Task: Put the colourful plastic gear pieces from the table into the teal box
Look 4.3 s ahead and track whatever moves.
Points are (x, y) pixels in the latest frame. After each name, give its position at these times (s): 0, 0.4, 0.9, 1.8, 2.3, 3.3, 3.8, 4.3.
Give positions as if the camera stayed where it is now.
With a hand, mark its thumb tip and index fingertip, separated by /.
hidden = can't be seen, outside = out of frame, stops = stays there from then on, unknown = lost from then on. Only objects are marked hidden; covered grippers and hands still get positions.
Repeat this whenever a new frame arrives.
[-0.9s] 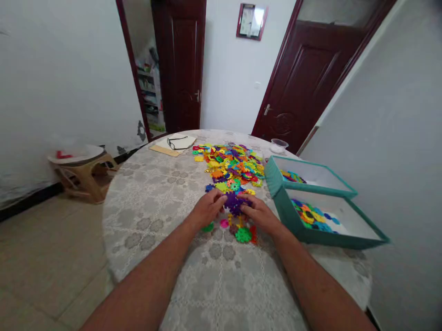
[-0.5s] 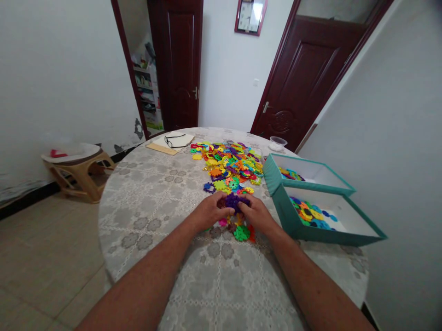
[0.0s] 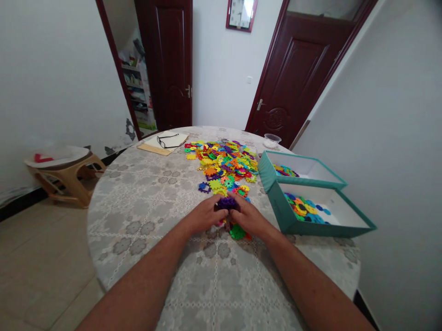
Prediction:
stack of purple gear pieces: (227, 204) (213, 194) (214, 194) (226, 203) (222, 197) (218, 193) (220, 193) (225, 202)
left hand: (226, 212)/(229, 207) (216, 195)/(216, 190) (218, 192)/(215, 191) (224, 205)/(227, 199) (224, 199)/(224, 196) (222, 195)/(221, 191) (222, 196)/(222, 191) (226, 204)/(226, 199)
right hand: (231, 212)/(224, 194) (258, 193)/(249, 188) (248, 208)/(247, 203) (235, 200)/(233, 204) (245, 219)/(239, 216) (240, 217)/(237, 218) (240, 223)/(236, 221) (234, 197)/(234, 204)

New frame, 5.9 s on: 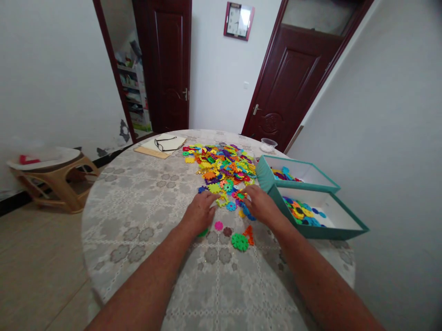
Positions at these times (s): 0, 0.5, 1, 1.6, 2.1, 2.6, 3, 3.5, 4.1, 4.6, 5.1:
bunch of red and yellow frame pieces: (241, 197) (240, 197) (229, 203) (233, 199) hidden hidden hidden hidden hidden hidden hidden
orange triangular piece: (249, 235) (249, 235) (249, 235) (249, 235) (249, 235) (250, 234) (249, 232) (242, 208) (254, 184) hidden hidden
large green gear: (240, 242) (240, 242) (240, 242) (240, 242) (240, 242) (241, 241) (229, 222) (218, 212) hidden hidden hidden
left hand: (213, 207)/(221, 197) (219, 215)/(219, 209) (218, 207)/(219, 207) (223, 203)/(223, 197) (230, 223)/(232, 213) (239, 253)/(244, 238) (225, 224)/(227, 218) (216, 217)/(218, 210) (213, 206)/(212, 210) (209, 205)/(210, 206) (212, 207)/(214, 207)
right hand: (245, 199)/(241, 194) (245, 198)/(244, 199) (236, 200)/(234, 206) (239, 200)/(238, 196) (289, 168)/(285, 160) (255, 244)/(246, 232) (254, 239)/(253, 233) (241, 214)/(244, 213) (254, 186)/(253, 186) (264, 165)/(261, 161) (252, 217)/(254, 215)

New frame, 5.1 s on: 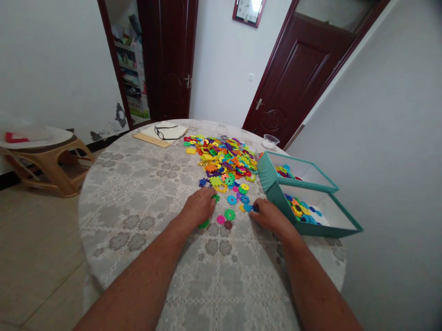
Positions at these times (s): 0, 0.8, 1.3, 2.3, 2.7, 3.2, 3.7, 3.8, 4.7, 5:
blue gear: (249, 208) (253, 202) (243, 210) (233, 214) (232, 214) (231, 217) (224, 218) (224, 219) (249, 197) (293, 188)
left hand: (213, 200)/(215, 200) (215, 199)/(218, 201) (213, 193)/(215, 190) (217, 197)/(219, 194) (217, 196)/(218, 194) (217, 197)/(218, 195) (218, 196)/(219, 196) (218, 194)/(218, 193) (231, 209)/(226, 204) (209, 230)/(211, 222)
right hand: (252, 212)/(254, 210) (256, 202)/(253, 199) (246, 211)/(248, 211) (233, 220)/(228, 212) (230, 221)/(229, 210) (232, 223)/(228, 214) (226, 225)/(224, 218) (226, 224)/(224, 218) (246, 200)/(243, 196) (293, 191)/(288, 185)

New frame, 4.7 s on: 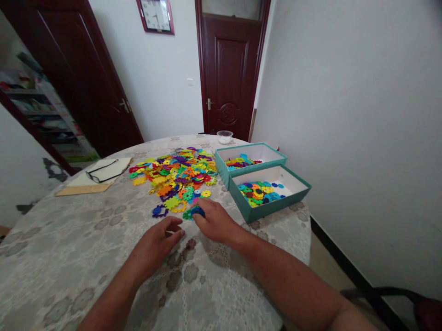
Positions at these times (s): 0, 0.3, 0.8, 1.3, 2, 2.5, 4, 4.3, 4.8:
small green gear: (160, 259) (161, 258) (154, 259) (148, 266) (147, 268) (150, 262) (182, 237) stops
blue gear: (197, 211) (240, 180) hidden hidden hidden hidden hidden hidden hidden
blue and purple gear stack: hidden (207, 209) (207, 209) (206, 208) (196, 215) (195, 217) (188, 231) (200, 220) (200, 217)
left hand: (184, 233)/(184, 227) (166, 268)/(170, 257) (157, 265)/(155, 259) (149, 276)/(151, 266) (149, 279)/(147, 267) (145, 271)/(153, 262) (178, 241)/(181, 238) stops
right hand: (197, 215)/(192, 213) (242, 183)/(237, 179) (221, 193)/(215, 190) (207, 211)/(208, 208) (195, 221)/(194, 211) (195, 221)/(194, 213) (190, 236)/(184, 239) (200, 222)/(195, 219) (198, 219)/(197, 215)

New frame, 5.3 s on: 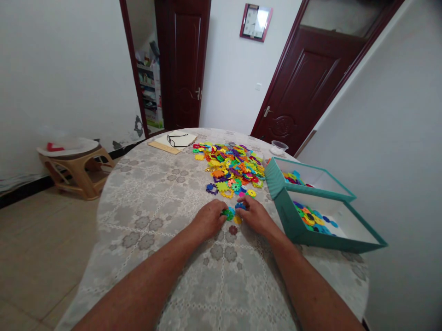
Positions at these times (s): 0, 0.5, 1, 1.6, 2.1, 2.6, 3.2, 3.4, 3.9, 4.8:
blue and purple gear stack: (241, 207) (235, 212) (299, 193) hidden hidden hidden hidden hidden hidden hidden
light blue gear: (231, 211) (233, 211) (235, 211) (233, 214) (251, 214) (243, 222) (236, 227) (234, 227) (275, 197) hidden
left hand: (223, 218)/(228, 215) (225, 216)/(226, 214) (228, 219)/(234, 212) (226, 218)/(232, 207) (234, 228)/(233, 219) (234, 234)/(234, 227) (228, 232)/(232, 224) (227, 232)/(231, 224) (225, 218)/(229, 214) (213, 211)/(217, 191)
right hand: (238, 210)/(237, 203) (231, 218)/(225, 212) (299, 195)/(295, 188) (233, 220)/(232, 216) (250, 215)/(249, 213) (245, 225)/(243, 222) (240, 232)/(234, 230) (237, 233)/(232, 231) (274, 201)/(273, 200) (239, 194)/(243, 186)

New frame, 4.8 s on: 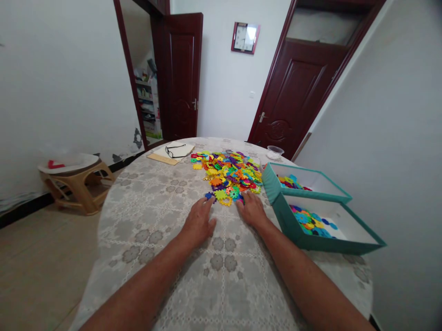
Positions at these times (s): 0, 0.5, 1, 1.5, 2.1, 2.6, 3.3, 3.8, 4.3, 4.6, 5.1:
dark purple square frame piece: (210, 197) (212, 199) hidden hidden (207, 234) (209, 232) (208, 217) (217, 222) (217, 226) (211, 226) (214, 228)
lime green gear: (220, 195) (219, 195) hidden hidden (216, 228) (216, 226) (236, 212) (224, 225) (226, 229) (217, 228) (225, 231)
yellow ring gear: (225, 201) (225, 203) (228, 217) (233, 238) (232, 238) (226, 234) (238, 214) (232, 226) (237, 234) (226, 230) (228, 230)
left hand: (213, 220)/(216, 200) (219, 206)/(214, 188) (230, 219)/(227, 203) (233, 252)/(232, 226) (218, 240)/(220, 214) (213, 238)/(221, 208) (205, 220)/(207, 198) (219, 223)/(222, 221) (225, 236)/(225, 222) (224, 236)/(221, 221) (223, 234)/(223, 216)
right hand: (239, 201)/(242, 193) (234, 199)/(234, 192) (228, 210)/(226, 199) (248, 221)/(238, 212) (239, 241)/(232, 226) (233, 233)/(230, 231) (239, 218)/(238, 208) (231, 228)/(229, 224) (235, 235)/(231, 232) (225, 234)/(221, 229) (229, 240)/(228, 234)

